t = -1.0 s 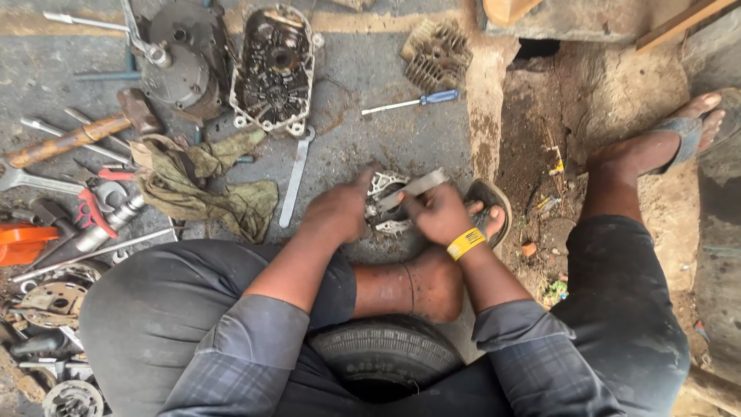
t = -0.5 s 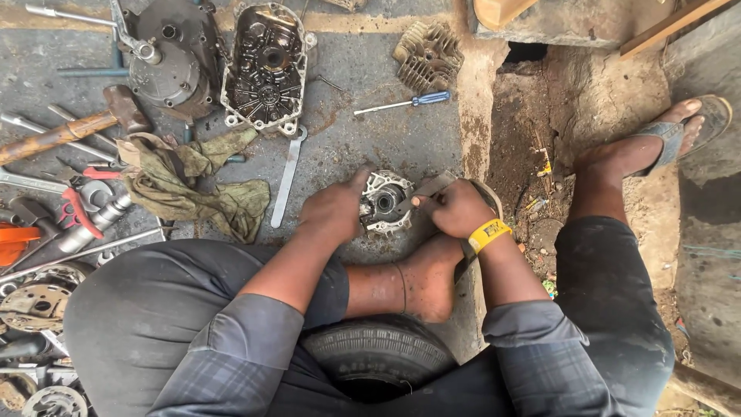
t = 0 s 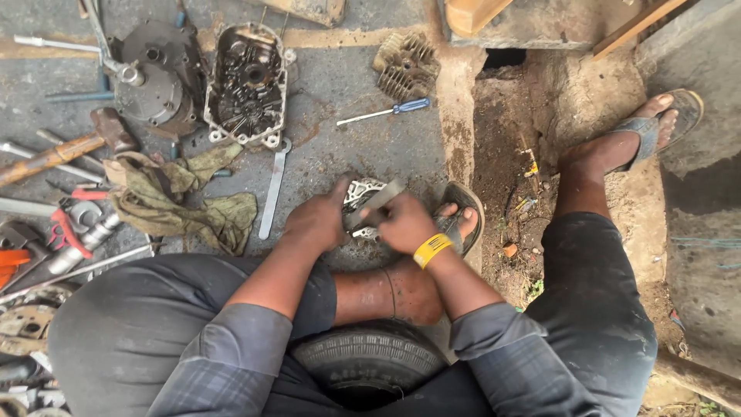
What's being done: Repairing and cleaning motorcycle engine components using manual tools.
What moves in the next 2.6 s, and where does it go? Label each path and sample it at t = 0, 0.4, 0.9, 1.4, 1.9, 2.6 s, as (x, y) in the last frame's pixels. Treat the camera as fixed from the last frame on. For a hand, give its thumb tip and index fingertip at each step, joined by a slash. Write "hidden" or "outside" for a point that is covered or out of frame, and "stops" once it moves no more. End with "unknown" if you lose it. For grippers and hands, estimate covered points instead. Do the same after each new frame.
flat metal scraper blade: (377, 200) (417, 188) (392, 211) (393, 206) (410, 181) (408, 179)
left hand: (348, 246)/(351, 178) (358, 249)/(342, 180) (362, 249)/(340, 182) (353, 244)/(340, 182) (356, 247)/(338, 184) (368, 247)/(335, 186)
right hand: (363, 218)/(366, 217) (400, 193)/(411, 206) (382, 209)/(368, 195) (375, 206)/(377, 199) (383, 190)/(389, 203) (385, 183)/(389, 193)

